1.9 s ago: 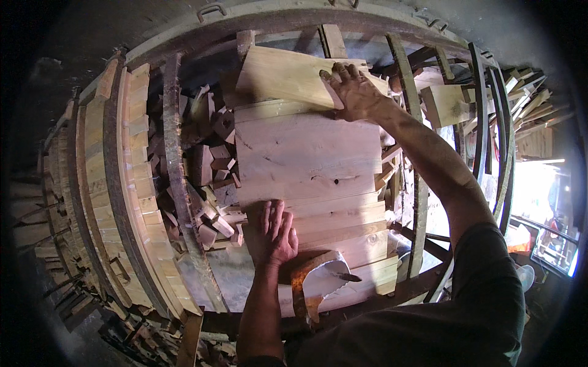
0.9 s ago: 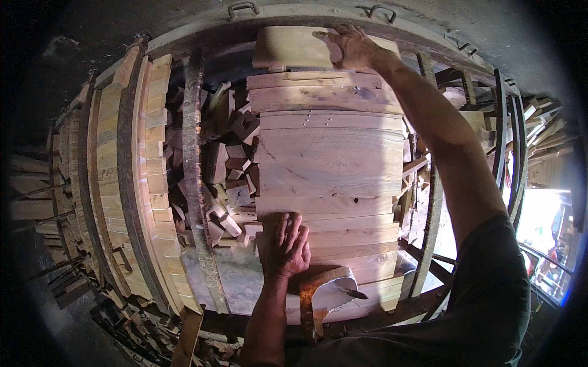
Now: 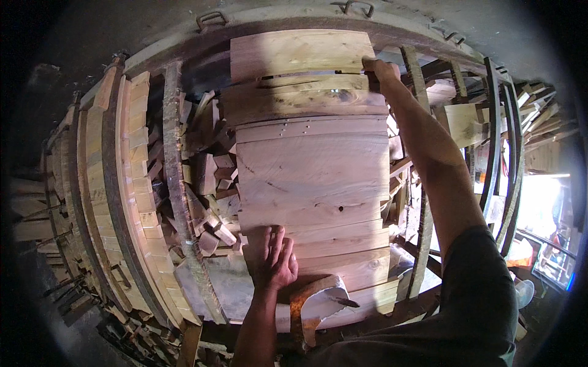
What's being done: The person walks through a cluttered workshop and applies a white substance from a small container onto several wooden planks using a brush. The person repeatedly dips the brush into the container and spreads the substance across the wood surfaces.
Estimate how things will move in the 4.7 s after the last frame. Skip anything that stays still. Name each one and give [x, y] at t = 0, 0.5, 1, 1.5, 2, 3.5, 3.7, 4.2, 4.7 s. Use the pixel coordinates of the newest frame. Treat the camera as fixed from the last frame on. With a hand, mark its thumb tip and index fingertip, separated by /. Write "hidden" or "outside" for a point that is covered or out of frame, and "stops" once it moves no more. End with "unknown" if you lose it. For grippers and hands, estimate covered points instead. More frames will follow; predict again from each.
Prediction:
narrow wooden strip with split: [296, 82] [296, 82] [296, 82] [289, 84] [293, 83] [321, 221] [306, 231] [306, 270] [310, 246]
glue brush: [344, 301] [344, 301] [344, 301] [344, 301] [344, 301] [344, 301] [342, 302] [327, 333] [334, 339]
left hand: [291, 255]/[289, 240] [289, 256]/[287, 240] [290, 255]/[287, 240] [290, 256]/[289, 240] [291, 255]/[290, 240] [228, 240]/[230, 225] [236, 260]/[233, 247] [237, 304]/[248, 309] [245, 289]/[236, 277]
right hand: [362, 61]/[367, 68] [356, 63]/[365, 67] [351, 60]/[359, 69] [347, 64]/[360, 69] [367, 66]/[359, 68] [409, 270]/[406, 265] [350, 283]/[356, 272] [331, 310]/[335, 306] [345, 312]/[341, 305]

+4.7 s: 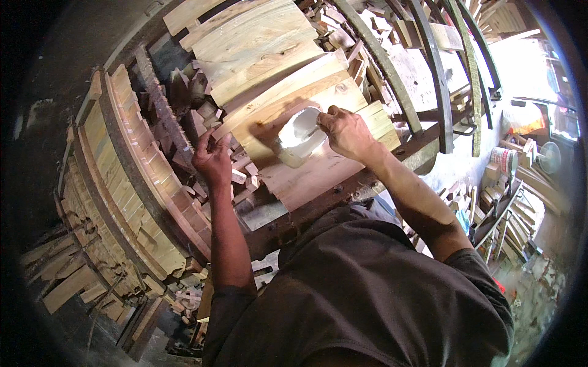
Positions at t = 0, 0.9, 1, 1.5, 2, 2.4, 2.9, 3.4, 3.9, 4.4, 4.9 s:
glue brush: [315, 129] [336, 124] [341, 118] [258, 94] [270, 84] [303, 68] [331, 55] [350, 48] [275, 82] [244, 102] [269, 92]
left hand: [227, 135]/[217, 129] [227, 136]/[219, 125] [227, 137]/[219, 126] [228, 130]/[221, 119] [229, 131]/[220, 121] [224, 133]/[215, 124] [218, 134]/[210, 125] [213, 132]/[205, 125] [217, 131]/[207, 122] [219, 128]/[192, 117] [218, 134]/[185, 125]
right hand: [330, 129]/[322, 123] [344, 114]/[349, 113] [353, 107]/[358, 108] [283, 71]/[290, 76] [293, 65]/[296, 67] [321, 54]/[327, 52] [344, 49]/[348, 47] [362, 45]/[365, 43] [290, 83]/[301, 78] [265, 100]/[272, 92] [288, 86]/[292, 83]

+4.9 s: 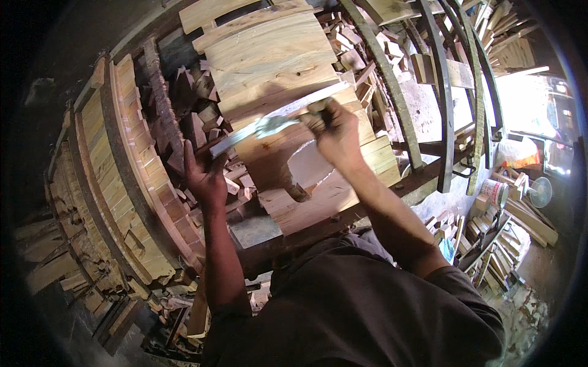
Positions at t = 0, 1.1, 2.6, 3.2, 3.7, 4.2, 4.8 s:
narrow wooden strip with split: [280, 116] [272, 109] [240, 19] stops
knotty wooden plank: [250, 20] [250, 20] [250, 20] [247, 23] [246, 22] [276, 111] [291, 122]
glue brush: [285, 122] [331, 171] [331, 171] [331, 171] [331, 171] [331, 171] [325, 165]
left hand: [224, 154]/[189, 139] [210, 147]/[207, 139] [187, 45]/[178, 50] [188, 41]/[182, 50] [190, 50]/[184, 48] [227, 159]/[226, 153] [252, 172]/[260, 161]
right hand: [305, 117]/[309, 114] [356, 130]/[361, 112] [296, 4]/outside [297, 5]/outside [310, 8]/outside [348, 111]/[351, 97] [347, 165]/[338, 153]

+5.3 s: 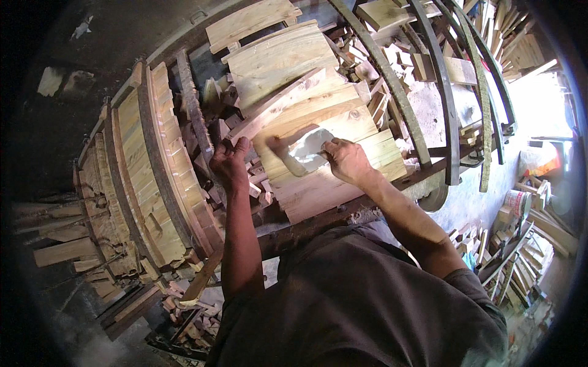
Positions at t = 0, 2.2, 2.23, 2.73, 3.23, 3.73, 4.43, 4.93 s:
knotty wooden plank: [277, 105] [284, 116] [284, 116] [285, 117] [281, 119] [289, 112] [280, 122] [291, 116]
glue brush: [321, 153] [311, 97] [312, 97] [342, 88] [333, 92] [260, 121] [327, 92] [286, 119]
left hand: [245, 141]/[241, 136] [241, 149]/[231, 137] [241, 148]/[230, 136] [237, 146]/[225, 135] [237, 146]/[226, 135] [242, 148]/[232, 136] [248, 149]/[237, 136] [246, 150]/[234, 140]
right hand: [330, 157]/[324, 151] [329, 90]/[329, 89] [331, 90]/[331, 88] [355, 84]/[359, 83] [345, 92]/[350, 88] [281, 118]/[283, 109] [342, 95]/[346, 89] [310, 119]/[311, 113]

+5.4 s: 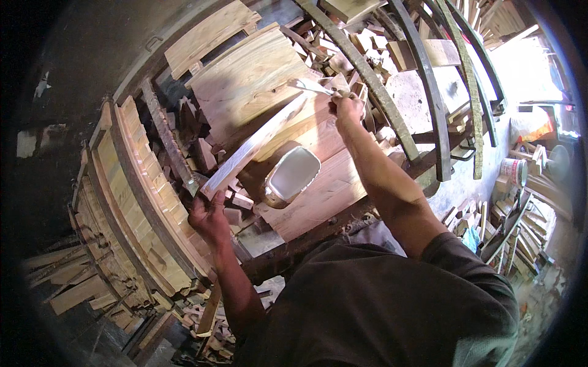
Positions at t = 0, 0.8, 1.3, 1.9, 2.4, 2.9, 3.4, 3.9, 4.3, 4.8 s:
knotty wooden plank: [257, 141] [256, 146] [257, 142] [254, 145] [255, 142] [255, 142] [257, 139] [253, 130] [224, 61] [225, 56]
glue brush: [317, 88] [312, 108] [317, 103] [308, 97] [221, 178] [227, 168] [312, 155] [316, 164] stops
left hand: [219, 190]/[211, 182] [218, 191]/[211, 184] [218, 191]/[210, 185] [221, 191]/[212, 183] [227, 185]/[207, 172] [225, 182]/[200, 168] [219, 182]/[202, 173] [200, 167]/[199, 159] [178, 103]/[179, 101] [185, 86]/[177, 93]
right hand: [335, 94]/[336, 93] [331, 111]/[320, 111] [329, 103]/[334, 104] [320, 99]/[326, 95] [249, 177]/[251, 170] [260, 148]/[257, 155] [326, 138]/[331, 142] [323, 92]/[322, 83] [279, 30]/[274, 21] [264, 31]/[266, 23]

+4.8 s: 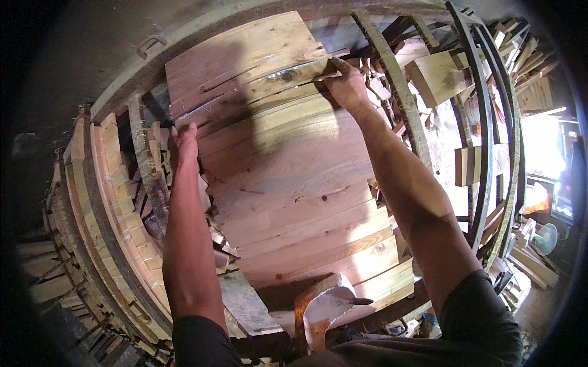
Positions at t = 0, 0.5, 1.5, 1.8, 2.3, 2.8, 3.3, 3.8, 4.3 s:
thin long wooden strip: [262, 111] [262, 111] [259, 211] [262, 295] [284, 321] [304, 331] [308, 337] [311, 352] [305, 339]
glue brush: [354, 301] [354, 301] [354, 301] [354, 300] [343, 331] [356, 308] [377, 328] outside [323, 349]
left hand: [189, 123]/[175, 127] [190, 122]/[178, 124] [166, 253]/[153, 229] [201, 317]/[192, 299] [208, 337]/[206, 325] [232, 351]/[219, 332] [242, 355]/[224, 338] [252, 363]/[232, 355] [243, 357]/[225, 346]
right hand: [322, 76]/[326, 62] [320, 76]/[327, 56] [380, 178]/[384, 154] [367, 281]/[370, 268] [348, 305]/[354, 300] [382, 278]/[376, 283] [407, 290]/[400, 295] [357, 366]/[352, 363] [353, 301]/[351, 296]

